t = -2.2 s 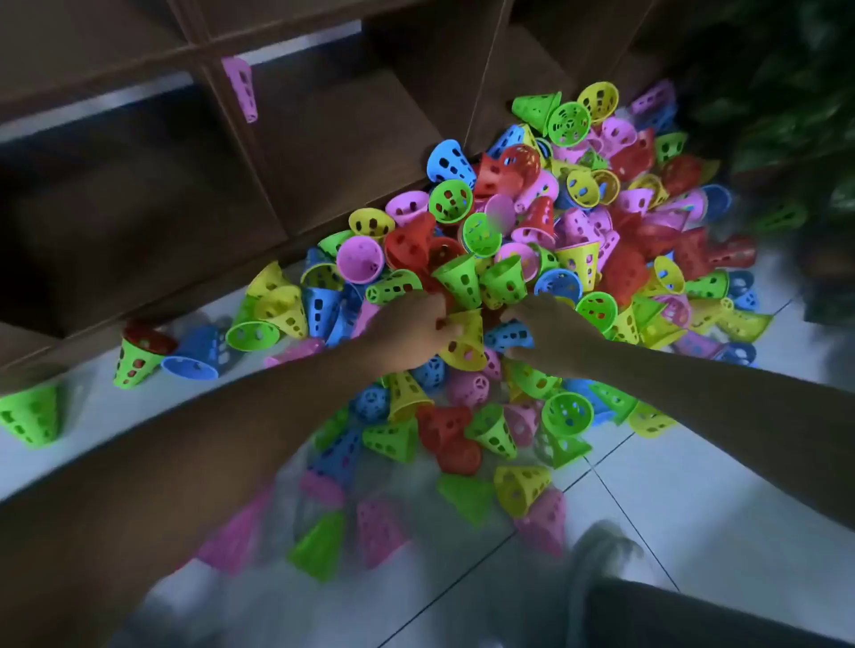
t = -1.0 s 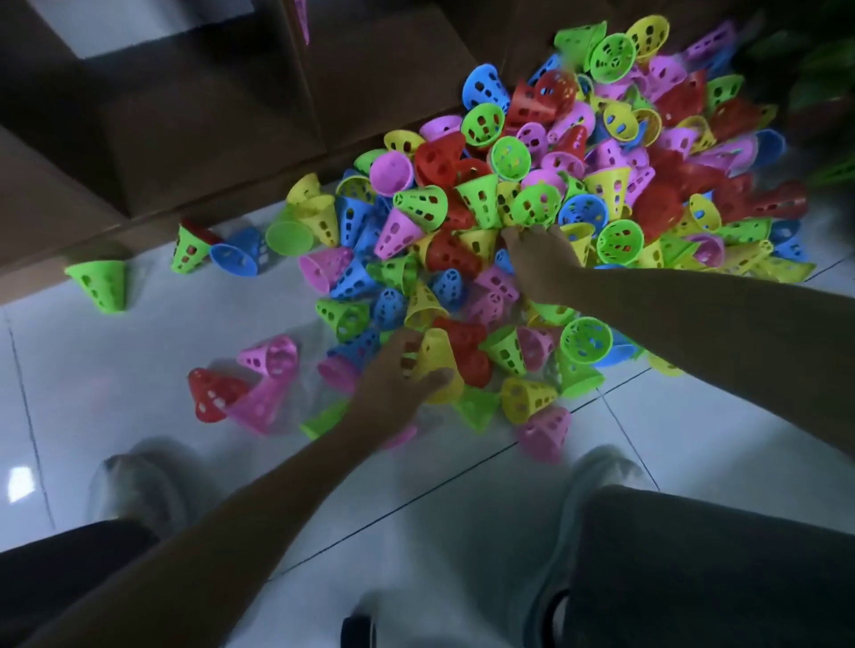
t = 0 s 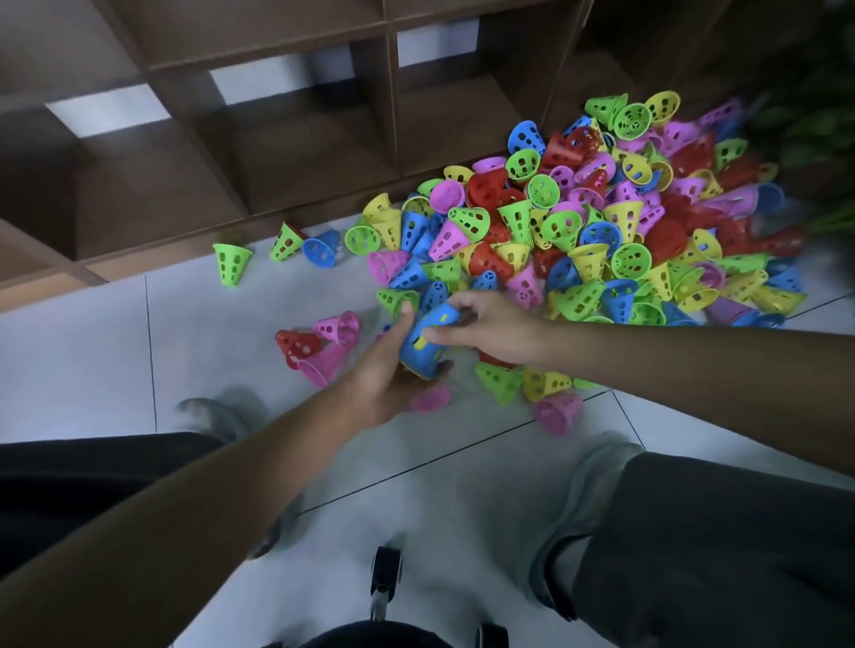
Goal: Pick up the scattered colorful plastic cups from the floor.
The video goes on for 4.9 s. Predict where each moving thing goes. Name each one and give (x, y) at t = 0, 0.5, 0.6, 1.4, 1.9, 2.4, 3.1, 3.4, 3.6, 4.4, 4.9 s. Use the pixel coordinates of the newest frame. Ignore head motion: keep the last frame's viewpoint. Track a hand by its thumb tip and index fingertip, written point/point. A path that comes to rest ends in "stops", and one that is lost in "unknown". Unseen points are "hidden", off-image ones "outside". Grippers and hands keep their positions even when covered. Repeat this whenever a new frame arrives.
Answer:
blue perforated plastic cup: (429, 341) (416, 383) (415, 389) (420, 364) hidden hidden hidden hidden hidden hidden hidden
green perforated plastic cup: (498, 382) (498, 382) (489, 376) (490, 343) (430, 368) (438, 395) (443, 406) (445, 414) (439, 408) hidden hidden
pink perforated plastic cup: (557, 412) (557, 412) (557, 412) (557, 412) (557, 412) (557, 412) (551, 431) (519, 421) (473, 400) (433, 402) (431, 404)
yellow perforated plastic cup: (544, 383) (544, 383) (544, 383) (544, 383) (544, 383) (544, 383) (544, 383) (544, 383) (544, 383) (567, 404) (581, 417)
left hand: (416, 302)/(450, 318) (407, 357)/(422, 369) (405, 365)/(417, 375) (403, 340)/(418, 348) (396, 339)/(437, 346) (420, 367)/(425, 372) (429, 380)/(429, 380) (430, 391)/(431, 389) (418, 383)/(417, 382) (409, 378)/(420, 383) (407, 379)/(421, 379)
right hand: (423, 330)/(434, 327) (481, 401)/(507, 358) (485, 404)/(508, 359) (482, 331)/(471, 334) (402, 380)/(414, 361) (543, 363)/(541, 372) (545, 409)/(551, 418) (519, 399)/(524, 409) (476, 384)/(467, 386) (542, 382)/(556, 377) (559, 426)/(593, 438)

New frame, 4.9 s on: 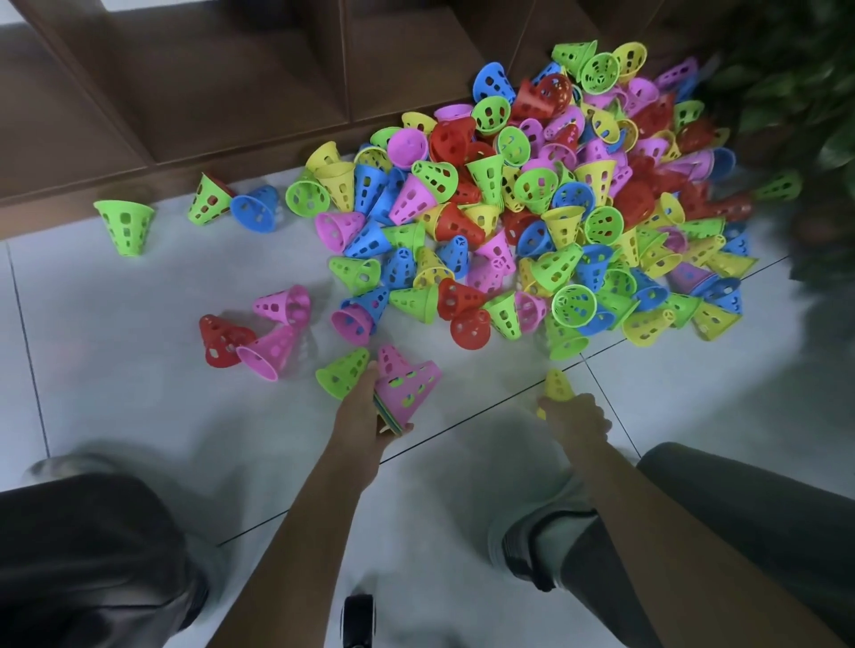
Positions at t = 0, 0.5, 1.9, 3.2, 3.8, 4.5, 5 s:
yellow perforated plastic cup: (556, 390) (470, 353) (400, 362) hidden hidden hidden hidden
red perforated plastic cup: (470, 327) (470, 327) (470, 327) (449, 344) (450, 351) (423, 340) (425, 330)
green perforated plastic cup: (504, 315) (504, 315) (504, 315) (504, 315) (504, 315) (495, 306) (490, 302)
left hand: (378, 365)/(393, 363) (376, 357)/(386, 359) (429, 405)/(401, 372) (426, 334)/(435, 324) (435, 340)/(442, 330) (405, 330)/(415, 326) (412, 317)/(417, 311)
right hand: (538, 402)/(571, 412) (466, 351)/(460, 347) (471, 334)/(481, 305) (471, 344)/(463, 309) (525, 311)/(527, 300) (484, 319)/(503, 303) (485, 325)/(495, 287)

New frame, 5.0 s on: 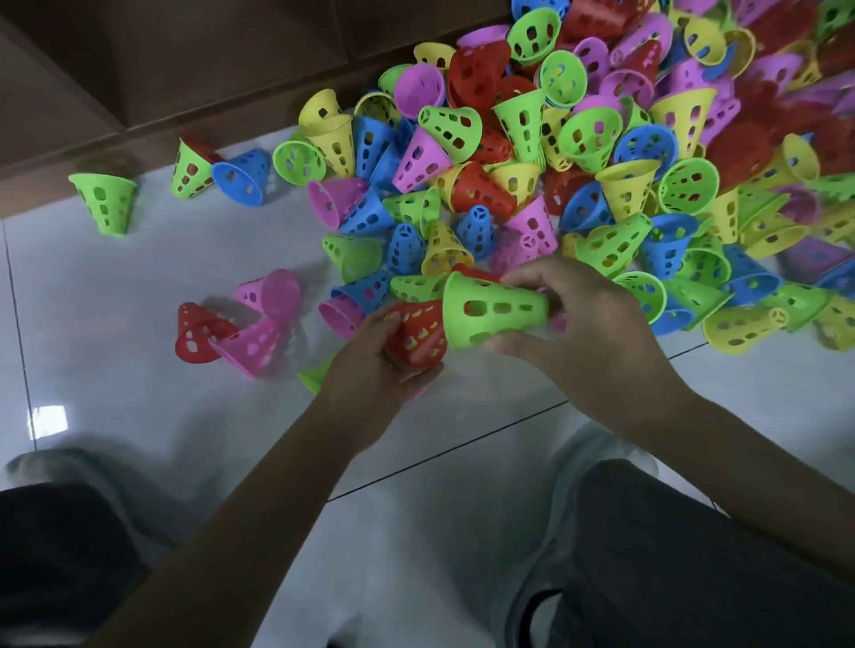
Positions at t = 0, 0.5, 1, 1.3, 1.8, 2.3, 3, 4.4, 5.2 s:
green perforated plastic cup: (489, 310) (455, 339) (461, 368) (471, 365) (492, 353) hidden hidden hidden hidden
green perforated plastic cup: (640, 297) (640, 297) (635, 301) (621, 296) (565, 263) (538, 273) (495, 326) hidden hidden
green perforated plastic cup: (618, 348) (618, 348) (618, 348) hidden hidden hidden (613, 337) (491, 328) (482, 339)
pink perforated plastic cup: (568, 303) (568, 303) (568, 303) (568, 303) (568, 303) (568, 303) (568, 303) (568, 303) (545, 335)
left hand: (400, 317)/(413, 307) (427, 315)/(452, 309) (440, 348)/(453, 336) (449, 345)/(460, 338) (473, 335)/(484, 336) (479, 277)/(507, 292) (481, 315)/(492, 318) (459, 301)/(480, 314) (457, 328)/(467, 324)
right hand: (485, 340)/(504, 285) (478, 351)/(484, 293) (602, 321)/(667, 280) (603, 323)/(639, 274) (583, 272)/(554, 260) (512, 321)/(534, 263) (571, 353)/(620, 325) (602, 278)/(600, 275) (549, 318)/(549, 322)

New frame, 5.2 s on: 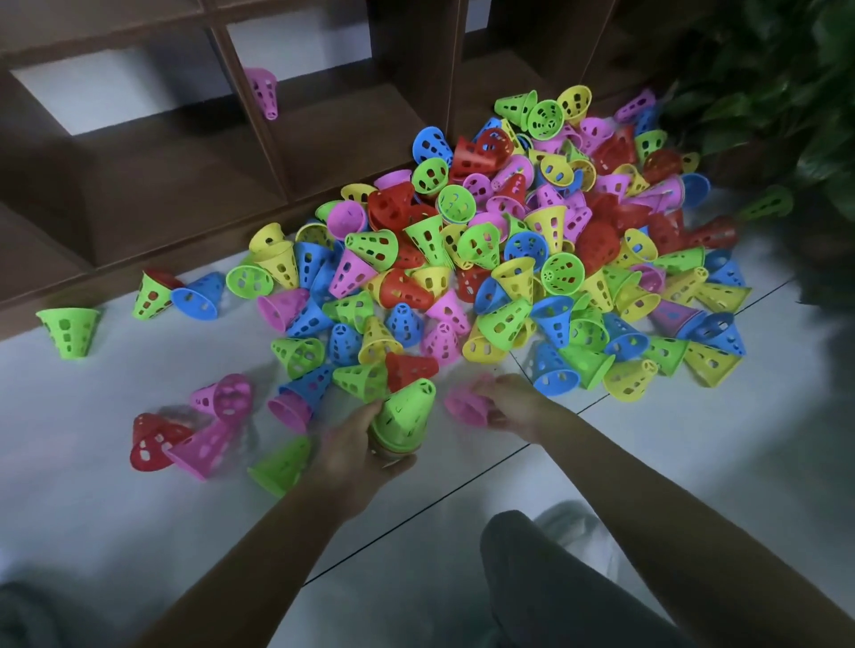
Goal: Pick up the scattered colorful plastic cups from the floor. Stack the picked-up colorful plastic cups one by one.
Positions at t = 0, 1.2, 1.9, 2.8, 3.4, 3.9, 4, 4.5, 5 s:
pink perforated plastic cup: (469, 405) (439, 402) (450, 422) (447, 437) (447, 437) (447, 437) (447, 437) hidden hidden
blue perforated plastic cup: (552, 370) (552, 370) (552, 370) (545, 352) (543, 381) (527, 390) (505, 394) (445, 438) (455, 450)
green perforated plastic cup: (505, 323) (505, 323) (505, 323) (505, 323) (517, 312) (507, 306) (483, 304) (403, 379) (451, 415)
left hand: (387, 408)/(398, 403) (393, 386)/(435, 397) (409, 388)/(426, 411) (428, 373)/(434, 389) (523, 331)/(501, 302) (525, 317)/(495, 312) (504, 310)/(482, 302) (422, 378)/(400, 364) (467, 426)/(453, 390)
right hand: (471, 390)/(475, 392) (435, 417)/(460, 359) (440, 445)/(456, 395) (528, 363)/(563, 344) (531, 383)/(558, 377) (515, 400)/(532, 383) (492, 415)/(512, 387) (441, 467)/(448, 424) (519, 435)/(519, 408)

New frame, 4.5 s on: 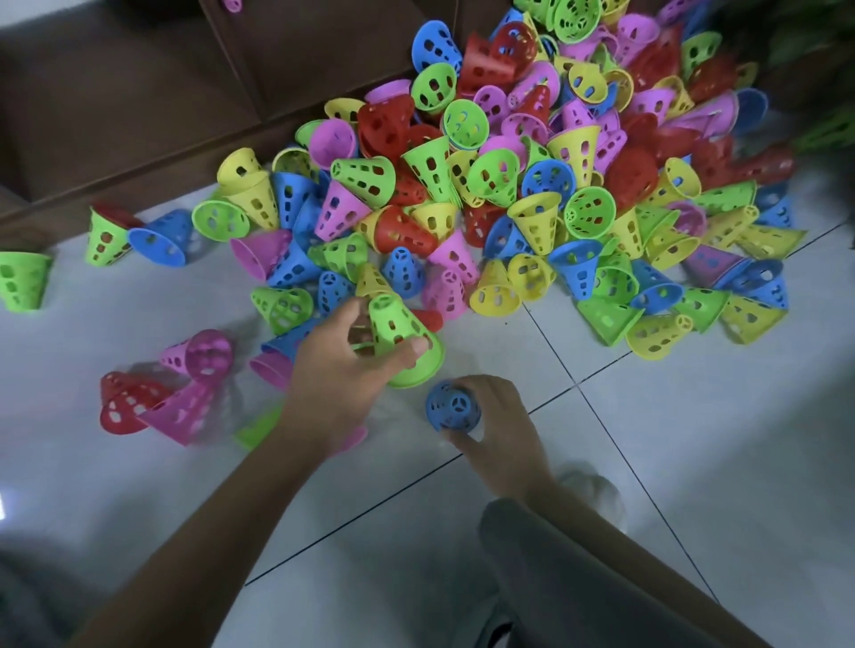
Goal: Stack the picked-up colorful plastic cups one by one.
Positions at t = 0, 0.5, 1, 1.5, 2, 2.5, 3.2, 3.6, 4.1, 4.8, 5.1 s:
blue perforated plastic cup: (453, 406) (465, 421) hidden hidden hidden hidden hidden hidden hidden hidden hidden
green perforated plastic cup: (403, 341) (460, 381) (463, 408) (458, 407) (458, 407) (458, 407) hidden hidden hidden hidden hidden
blue perforated plastic cup: (577, 267) (577, 267) (577, 267) (576, 257) (581, 260) (573, 298) (466, 403) (450, 408) hidden hidden hidden
red perforated plastic cup: (427, 321) (427, 321) (427, 321) (427, 321) (436, 318) (423, 320) (376, 387) (382, 387) (452, 410) stops
green perforated plastic cup: (608, 319) (608, 319) (608, 319) (608, 319) (608, 319) (608, 319) (608, 319) (608, 319) (608, 319) (588, 327) (586, 325)
left hand: (427, 341)/(400, 321) (479, 394)/(463, 352) (469, 427)/(468, 383) (430, 345)/(426, 338) (433, 330)/(424, 284) (445, 333)/(426, 314) (382, 367)/(371, 366) (387, 366)/(375, 363) (473, 423)/(458, 383) (399, 363)/(394, 342) (351, 348)/(340, 306)
right hand: (446, 434)/(455, 388) (533, 398)/(535, 368) (579, 292)/(610, 263) (561, 270)/(613, 251) (563, 275)/(599, 268) (550, 300)/(590, 294) (476, 426)/(464, 357) (449, 433)/(446, 370) (570, 385)/(589, 345) (585, 352)/(603, 315) (582, 351)/(603, 315)

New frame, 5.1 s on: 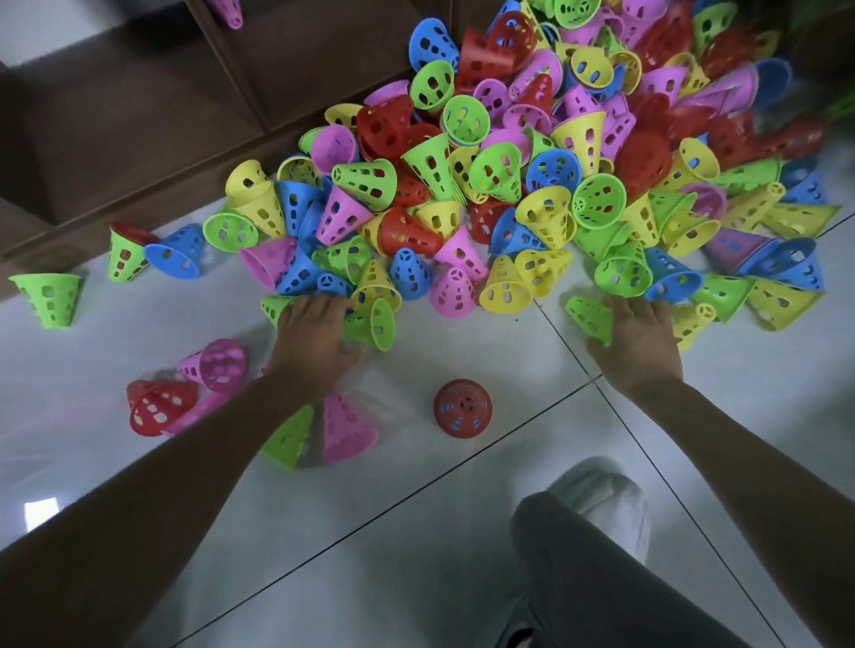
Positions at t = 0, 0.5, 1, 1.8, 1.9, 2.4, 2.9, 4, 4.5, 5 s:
green perforated plastic cup: (590, 318) (552, 325) (443, 405) hidden hidden hidden hidden hidden hidden hidden
green perforated plastic cup: (370, 325) (370, 328) (370, 362) (448, 400) (459, 403) (468, 410) (462, 414) (462, 414) hidden hidden
yellow perforated plastic cup: (692, 323) (692, 323) (692, 323) (692, 323) (692, 323) (670, 324) (668, 324) (483, 377) (451, 412) (464, 427)
pink perforated plastic cup: (453, 291) (453, 291) (453, 291) (453, 291) (453, 291) (453, 291) (454, 291) (408, 319) (382, 337) (447, 386)
left hand: (359, 351)/(347, 310) (363, 350)/(348, 321) (371, 379)/(353, 348) (455, 407)/(439, 364) (471, 415)/(457, 373) (481, 429)/(470, 387) (458, 313)/(451, 290) (406, 321)/(386, 286) (373, 340)/(352, 321) (444, 391)/(442, 349)
right hand: (597, 345)/(618, 307) (539, 336)/(568, 315) (453, 433)/(461, 377) (545, 414)/(549, 366) (576, 391)/(585, 352) (665, 319)/(706, 289) (658, 326)/(673, 305) (480, 397)/(487, 354) (451, 433)/(448, 381) (517, 411)/(526, 374)

